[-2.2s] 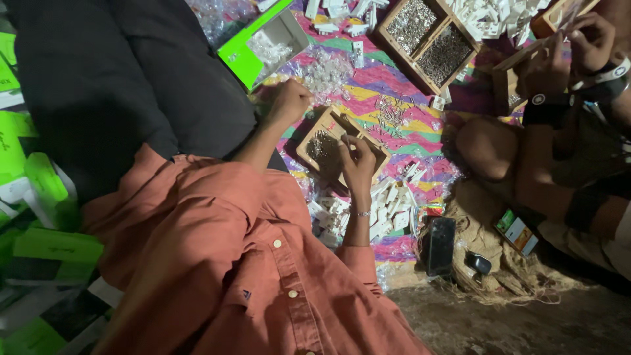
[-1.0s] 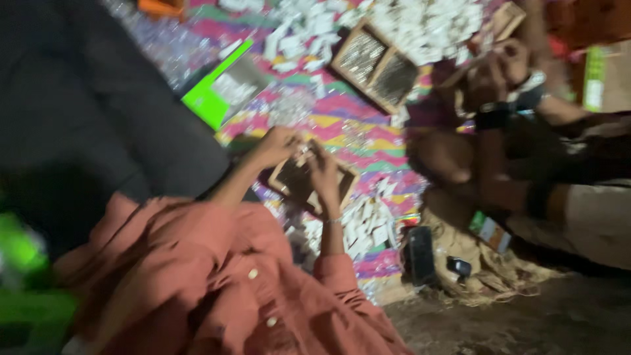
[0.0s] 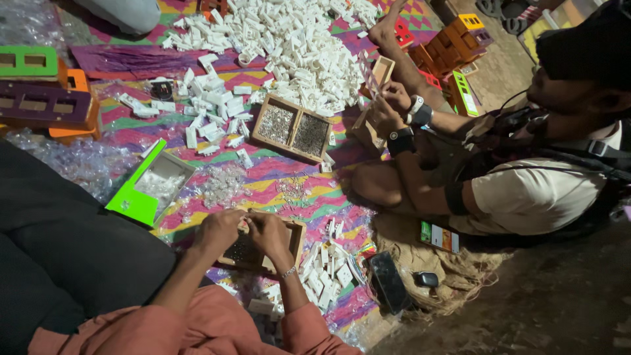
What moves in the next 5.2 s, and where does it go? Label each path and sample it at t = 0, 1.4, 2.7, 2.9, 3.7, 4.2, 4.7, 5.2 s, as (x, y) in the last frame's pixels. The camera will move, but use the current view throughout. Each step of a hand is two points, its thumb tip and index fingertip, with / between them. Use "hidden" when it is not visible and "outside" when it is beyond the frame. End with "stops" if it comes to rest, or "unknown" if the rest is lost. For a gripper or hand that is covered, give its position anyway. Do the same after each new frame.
small clear plastic packet: (244, 224) (248, 204) (243, 216) (243, 213) (256, 227) (257, 230) stops
left hand: (233, 221)/(243, 215) (247, 206)/(254, 202) (243, 210)/(246, 214) (245, 210)/(243, 213) (253, 226)/(255, 223) (252, 231)/(254, 227) (256, 230)/(255, 225) (254, 233)/(255, 230)
right hand: (247, 221)/(248, 216) (305, 169)/(304, 179) (243, 222)/(244, 215) (246, 224)/(245, 218) (273, 232)/(274, 223) (260, 232)/(263, 221) (264, 230)/(265, 224) (260, 234)/(264, 231)

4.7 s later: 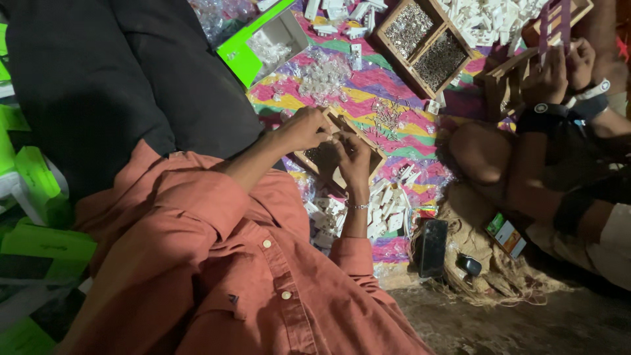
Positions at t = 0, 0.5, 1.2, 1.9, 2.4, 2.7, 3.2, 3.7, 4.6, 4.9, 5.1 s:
small clear plastic packet: hidden hidden hidden hidden hidden hidden hidden hidden hidden (311, 104) (326, 123)
left hand: (328, 138)/(328, 133) (324, 140)/(325, 138) (325, 139)/(326, 138) (328, 143)/(326, 138) (324, 144)/(320, 140) (321, 142)/(319, 138) (322, 137)/(318, 136) (316, 104)/(316, 102) (305, 94)/(308, 87) (312, 102)/(312, 102) (330, 118)/(327, 124)
right hand: (334, 142)/(337, 136) (329, 144)/(333, 142) (333, 144)/(333, 146) (332, 141)/(334, 138) (329, 145)/(331, 140) (327, 141)/(329, 139) (358, 129)/(356, 132) (398, 154)/(415, 151) (358, 140)/(357, 136) (319, 126)/(327, 115) (326, 124)/(325, 118)

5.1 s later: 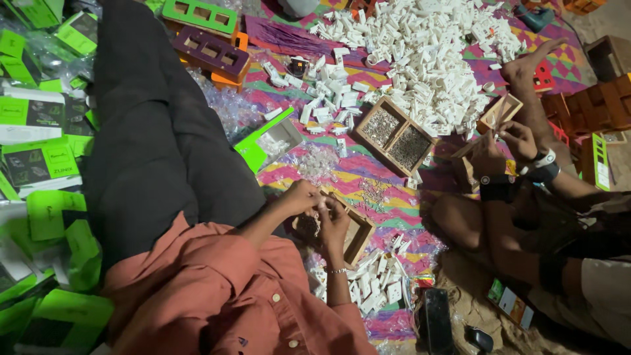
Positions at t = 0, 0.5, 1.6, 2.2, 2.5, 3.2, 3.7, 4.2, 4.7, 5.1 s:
left hand: (325, 198)/(323, 203) (323, 194)/(322, 197) (323, 209)/(327, 205) (323, 204)/(325, 204) (324, 212)/(327, 206) (322, 210)/(323, 204) (321, 221)/(327, 220) (323, 202)/(323, 203) (323, 200)/(326, 200) (323, 197)/(322, 204)
right hand: (322, 203)/(321, 199) (318, 206)/(317, 203) (327, 209)/(324, 213) (325, 209)/(324, 211) (330, 211)/(329, 209) (322, 215)/(320, 202) (355, 195)/(351, 193) (322, 208)/(321, 207) (321, 207)/(320, 206) (319, 213)/(320, 209)

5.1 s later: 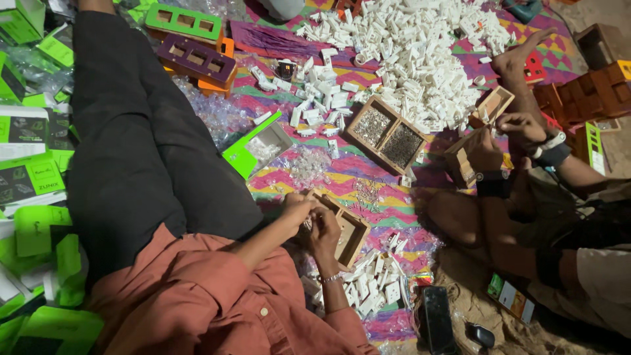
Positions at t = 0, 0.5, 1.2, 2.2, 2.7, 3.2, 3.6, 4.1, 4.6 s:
small clear plastic packet: (314, 206) (312, 209) (319, 213) (313, 221) (313, 221) (314, 220) (313, 216) (317, 220) (318, 217)
left hand: (319, 199)/(317, 206) (315, 198)/(317, 207) (320, 207)/(315, 205) (304, 217)/(305, 220) (305, 219)/(304, 220) (306, 218)/(308, 219) (308, 217)/(302, 217) (306, 219)/(306, 221) (313, 220)/(310, 223)
right hand: (315, 216)/(315, 211) (314, 214)/(313, 212) (317, 214)/(317, 212) (312, 226)/(311, 227) (311, 225)/(312, 226) (308, 223)/(310, 233) (312, 222)/(314, 229) (313, 227)/(315, 232) (318, 226)/(321, 232)

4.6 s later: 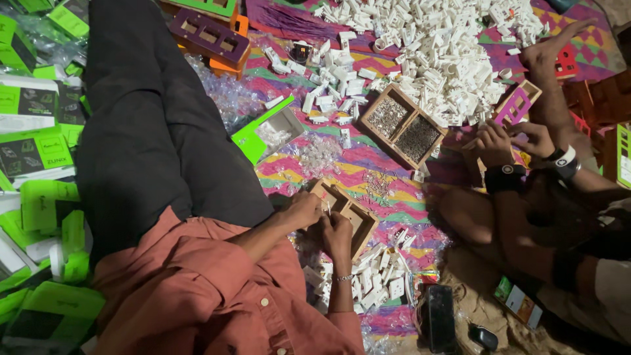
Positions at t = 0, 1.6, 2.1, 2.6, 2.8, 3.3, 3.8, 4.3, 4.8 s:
small clear plastic packet: hidden hidden hidden hidden hidden hidden (320, 191) (327, 206) (333, 201)

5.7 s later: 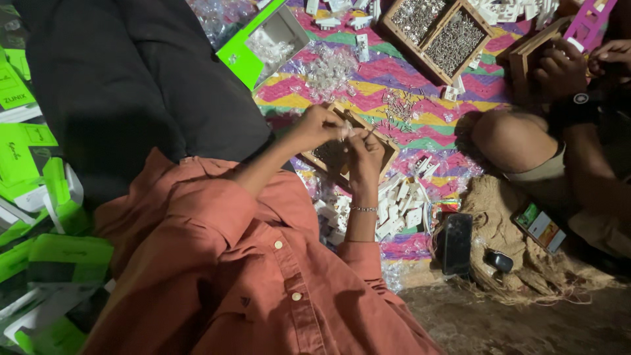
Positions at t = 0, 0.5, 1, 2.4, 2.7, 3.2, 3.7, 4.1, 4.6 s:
left hand: (345, 133)/(346, 128) (340, 114)/(339, 116) (340, 128)/(342, 123) (338, 131)/(337, 129) (336, 132)/(336, 130) (339, 128)/(335, 122) (333, 136)/(330, 134) (345, 163)/(338, 163) (338, 132)/(341, 128)
right hand: (355, 130)/(352, 133) (362, 124)/(355, 129) (344, 131)/(338, 119) (340, 141)/(336, 126) (340, 141)/(334, 130) (342, 135)/(337, 130) (344, 136)/(342, 128) (412, 100)/(403, 106) (342, 136)/(340, 119)

